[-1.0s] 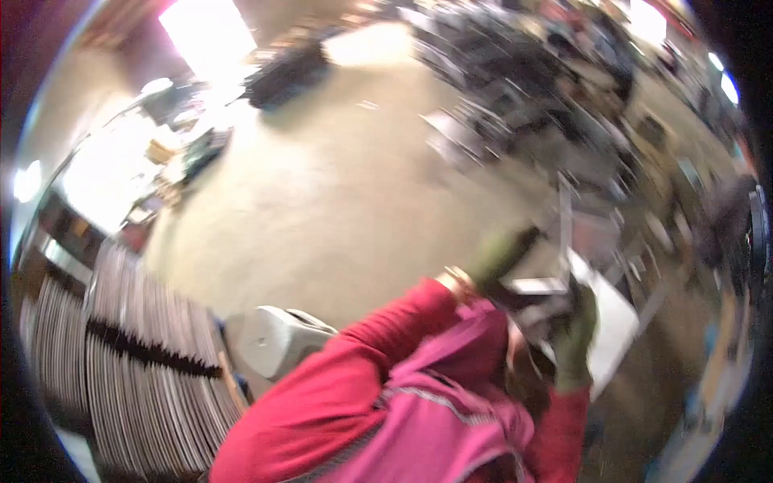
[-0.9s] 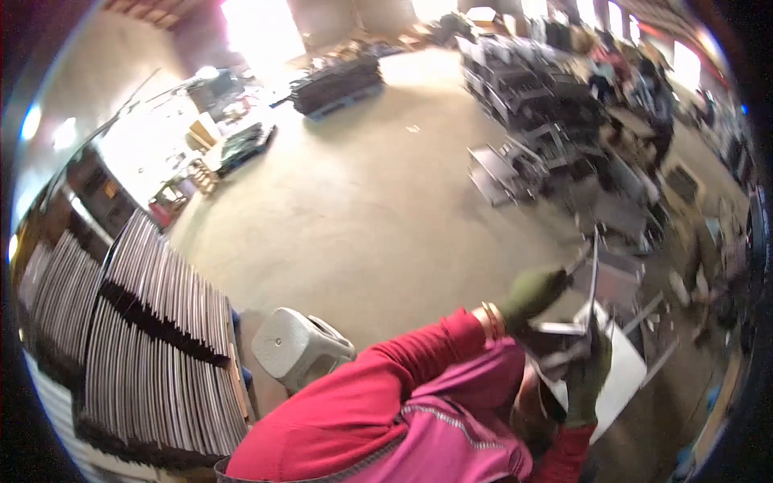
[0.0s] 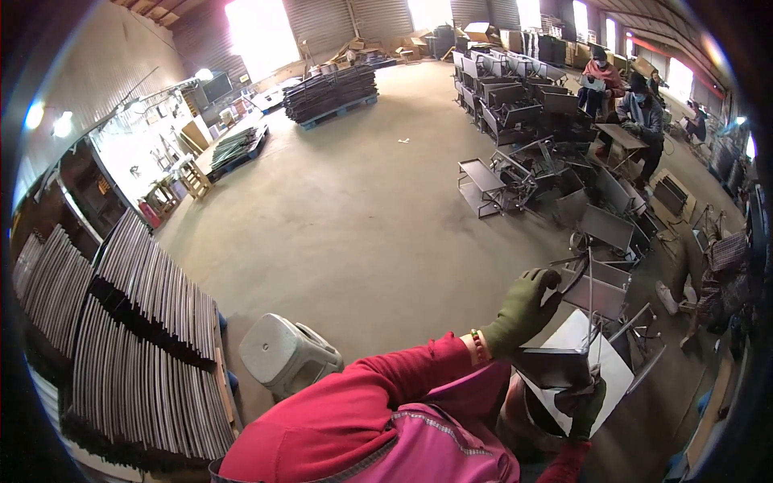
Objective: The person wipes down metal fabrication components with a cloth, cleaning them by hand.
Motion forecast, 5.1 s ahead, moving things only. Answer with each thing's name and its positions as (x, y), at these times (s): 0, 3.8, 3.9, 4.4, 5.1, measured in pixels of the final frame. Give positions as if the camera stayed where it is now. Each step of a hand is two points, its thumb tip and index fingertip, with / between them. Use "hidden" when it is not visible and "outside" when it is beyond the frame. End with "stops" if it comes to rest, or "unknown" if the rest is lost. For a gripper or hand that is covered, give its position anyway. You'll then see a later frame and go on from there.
gray metal shelf rack: (558, 362) (580, 417) (570, 408) (573, 387) (553, 422)
gray-brown cloth rag: hidden (551, 422) (584, 446) (602, 454) (615, 467)
left hand: (561, 299)/(560, 282) (544, 354)/(560, 363) (523, 335)/(549, 345) (515, 310)/(539, 318) (542, 362)/(546, 377)
right hand: (593, 381)/(590, 374) (547, 392)/(532, 400) (587, 413)/(569, 411) (599, 442)/(606, 428) (613, 458)/(634, 471)

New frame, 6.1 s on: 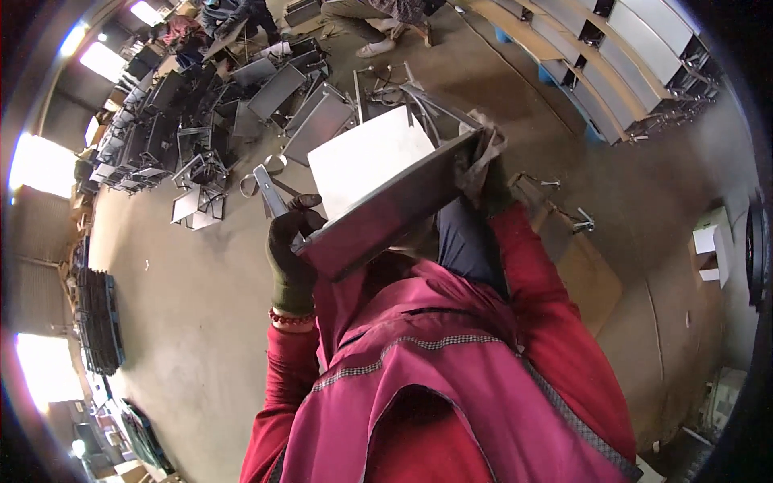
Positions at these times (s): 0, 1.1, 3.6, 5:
gray metal shelf rack: (389, 205) (374, 203) (201, 186) (207, 207)
gray-brown cloth rag: (481, 157) (468, 148) (321, 229) (341, 229)
left hand: (290, 219)/(312, 212) (303, 249)/(301, 225) (229, 233)/(214, 217) (221, 238)/(225, 233)
right hand: (457, 157)/(480, 133) (443, 146)/(462, 107) (329, 193)/(308, 206) (341, 210)/(325, 214)

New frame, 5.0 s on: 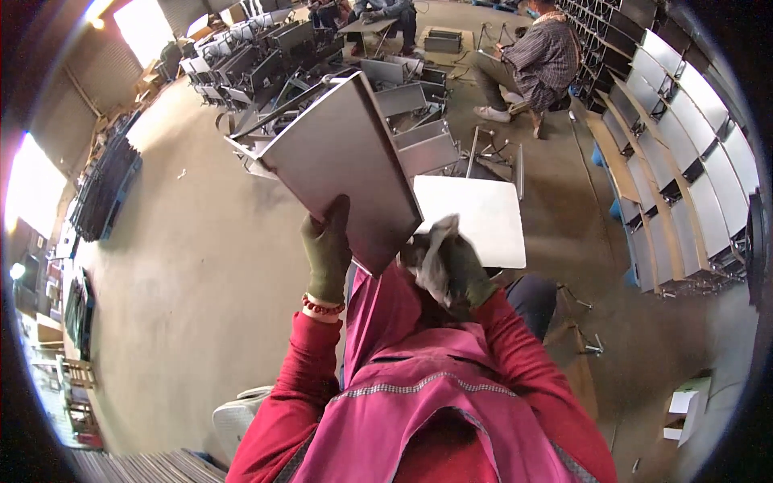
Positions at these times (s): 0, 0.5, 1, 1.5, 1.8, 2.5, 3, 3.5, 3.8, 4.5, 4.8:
gray metal shelf rack: (344, 163) (366, 188) (376, 211) (380, 213) (380, 217) (385, 230) (378, 207) (374, 200) (367, 197) (368, 194) (379, 200)
gray-brown cloth rag: (435, 258) (422, 165) (427, 181) (440, 186) (424, 186) (410, 197) (391, 195) (396, 255) (378, 198) (382, 196) (399, 258)
left hand: (340, 200)/(343, 197) (369, 230)/(372, 228) (300, 245)/(310, 229) (336, 162)/(352, 165) (351, 163)/(360, 166) (383, 189)/(381, 169) (367, 184)/(364, 164) (342, 178)/(345, 160) (350, 183)/(352, 165) (353, 181)/(353, 162) (357, 178)/(355, 160)
right hand: (444, 242)/(430, 238) (426, 142)/(417, 127) (428, 159)/(420, 148) (447, 170)/(446, 151) (431, 179)/(450, 153) (425, 178)/(428, 155) (398, 183)/(408, 148) (402, 243)/(404, 222) (395, 186)/(400, 154) (394, 191)/(399, 160) (408, 241)/(409, 224)

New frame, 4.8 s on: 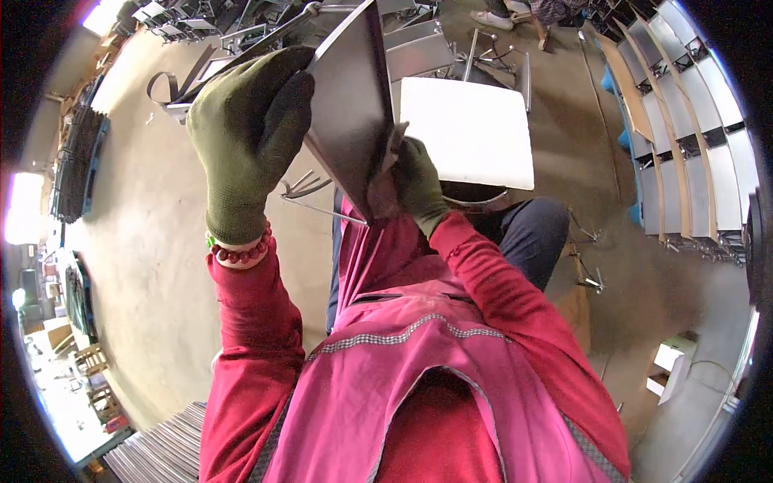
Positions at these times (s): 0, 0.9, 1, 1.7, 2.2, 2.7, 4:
gray metal shelf rack: (344, 109) (332, 112) (325, 112) (327, 109) (340, 76) (353, 90) (334, 93)
gray-brown cloth rag: (385, 175) (371, 78) (357, 77) (346, 100) (337, 154) (358, 188) (352, 189)
left hand: (308, 82)/(306, 58) (289, 72)/(302, 51) (293, 72)/(303, 50) (290, 66)/(305, 49) (263, 64)/(293, 50) (281, 61)/(310, 52) (257, 71)/(288, 56)
right hand: (396, 154)/(397, 133) (370, 59)/(364, 22) (369, 56)/(363, 21) (359, 111)/(346, 75) (350, 160)/(336, 129) (368, 181)/(355, 157) (351, 174)/(342, 151)

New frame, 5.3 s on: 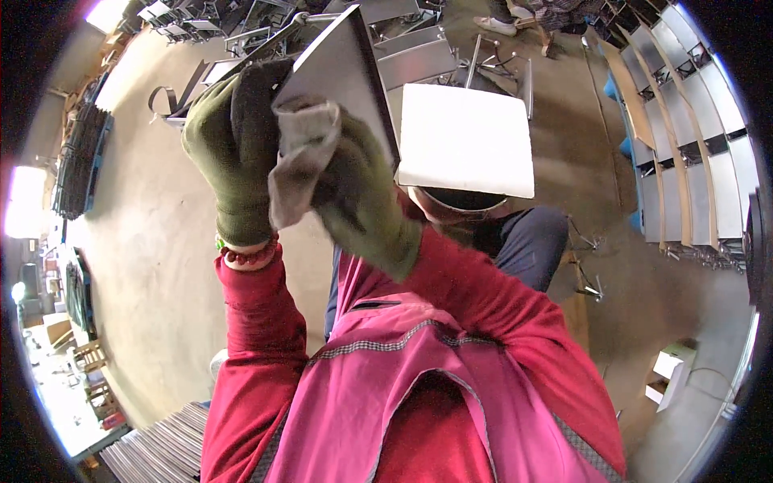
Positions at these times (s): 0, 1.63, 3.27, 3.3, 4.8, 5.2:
gray metal shelf rack: (338, 87) (337, 115) (352, 106) (349, 107) (327, 94) (338, 101)
gray-brown cloth rag: (302, 155) (370, 193) (381, 205) (378, 212) (364, 130) (387, 171)
left hand: (266, 86)/(280, 63) (269, 72)/(284, 62) (288, 68)/(304, 60) (287, 68)/(303, 60) (264, 71)/(281, 58) (274, 59)/(290, 57)
right hand: (305, 161)/(299, 127) (369, 173)/(366, 166) (380, 186)/(381, 174) (377, 191)/(379, 178) (355, 131)/(372, 99) (381, 160)/(393, 146)

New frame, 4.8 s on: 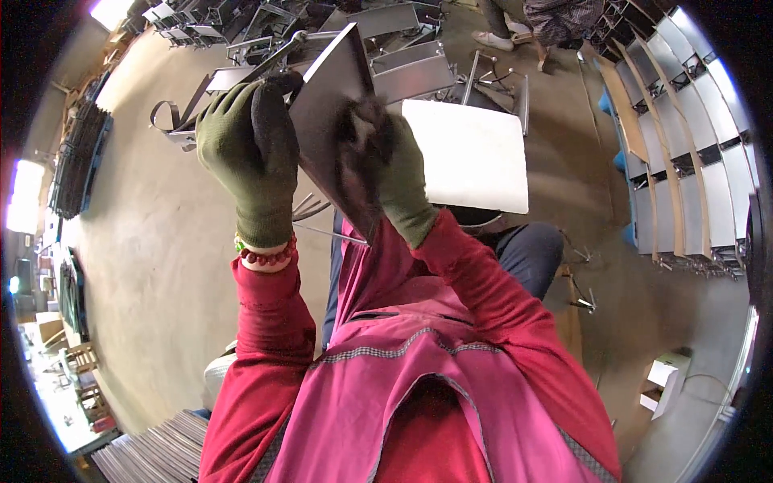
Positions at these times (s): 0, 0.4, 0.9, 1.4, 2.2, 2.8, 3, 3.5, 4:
gray metal shelf rack: (329, 115) (339, 122) (327, 116) (330, 109) (342, 122) (338, 123) (343, 120) (333, 125) (311, 133)
gray-brown cloth rag: (362, 147) (383, 186) (370, 173) (348, 161) (389, 213) (338, 224) (346, 226) (344, 228) (337, 234)
left hand: (268, 90)/(284, 77) (278, 78)/(293, 75) (254, 87)/(272, 75) (252, 88)/(273, 80) (277, 90)/(289, 77) (271, 99)/(279, 80) (278, 98)/(284, 78) (258, 127)/(262, 103) (225, 165)/(216, 132)
right hand: (354, 147)/(370, 116) (378, 176)/(390, 162) (361, 165)/(371, 144) (343, 175)/(349, 141) (387, 215)/(383, 190) (347, 220)/(354, 194) (352, 221)/(359, 199) (346, 224)/(352, 197) (344, 230)/(343, 201)

